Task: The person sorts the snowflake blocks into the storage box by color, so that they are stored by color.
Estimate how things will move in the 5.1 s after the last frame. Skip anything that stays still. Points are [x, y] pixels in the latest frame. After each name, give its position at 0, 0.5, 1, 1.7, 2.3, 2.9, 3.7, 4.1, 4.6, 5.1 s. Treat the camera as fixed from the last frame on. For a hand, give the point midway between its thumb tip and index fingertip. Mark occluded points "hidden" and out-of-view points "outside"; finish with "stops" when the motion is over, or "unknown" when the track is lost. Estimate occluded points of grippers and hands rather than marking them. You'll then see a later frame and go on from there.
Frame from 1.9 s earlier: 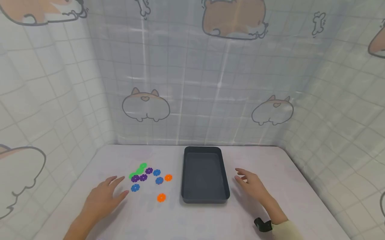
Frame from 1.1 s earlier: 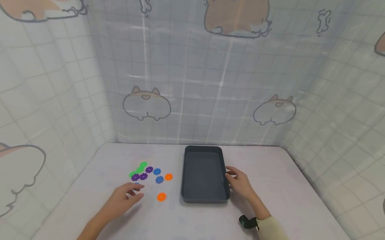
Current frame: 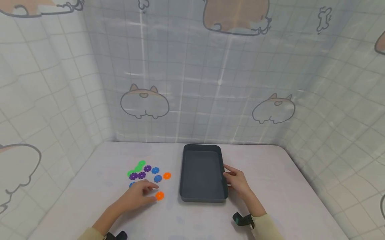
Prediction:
orange snowflake block: [159, 196] [160, 196] [159, 196] [169, 185] [187, 166] [204, 154] [213, 153] stops
left hand: [152, 196] [155, 198] [154, 199] [163, 184] [180, 165] [197, 154] [206, 153] [208, 153] stops

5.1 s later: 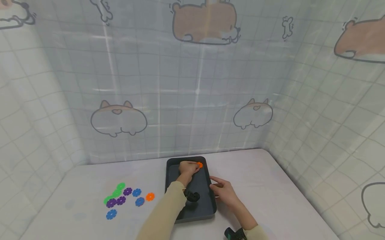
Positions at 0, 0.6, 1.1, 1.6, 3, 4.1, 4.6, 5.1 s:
left hand: [193, 166] [193, 166] [193, 166] [193, 166] [157, 177] [144, 199] [144, 201] [146, 191]

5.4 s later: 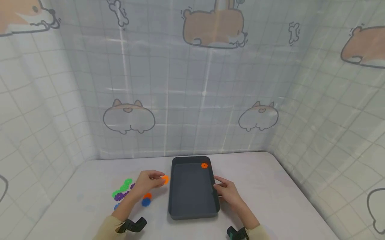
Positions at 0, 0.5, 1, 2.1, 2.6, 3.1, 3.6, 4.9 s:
orange snowflake block: [165, 180] [178, 171] [191, 164] [197, 161] [195, 164] stops
left hand: [159, 180] [171, 171] [183, 164] [190, 161] [188, 163] [189, 165] stops

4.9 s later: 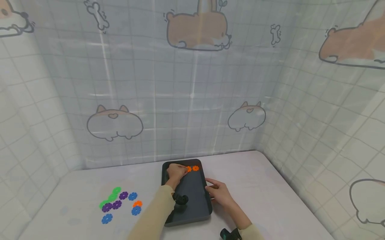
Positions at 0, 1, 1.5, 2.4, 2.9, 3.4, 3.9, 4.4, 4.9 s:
left hand: [182, 170] [174, 160] [152, 176] [131, 205] [130, 210] [130, 213] [129, 214] [130, 209] [130, 208]

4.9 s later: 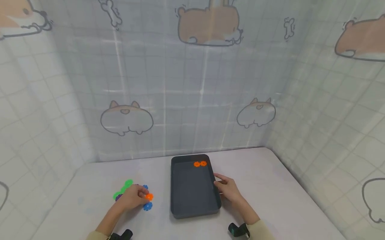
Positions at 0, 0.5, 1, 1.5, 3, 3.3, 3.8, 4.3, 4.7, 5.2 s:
orange snowflake block: [149, 197] [148, 197] [151, 186] [164, 170] [190, 158] [191, 160] [191, 163] stops
left hand: [141, 200] [140, 200] [143, 188] [156, 170] [182, 158] [184, 160] [184, 163] [183, 165] stops

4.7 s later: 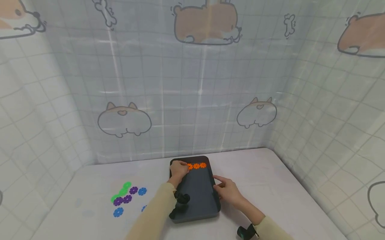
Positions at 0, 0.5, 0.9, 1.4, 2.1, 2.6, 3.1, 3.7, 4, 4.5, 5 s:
left hand: [182, 167] [182, 168] [182, 168] [184, 169] [184, 160] [152, 169] [123, 187] [105, 205] [105, 207] [107, 206] [109, 206]

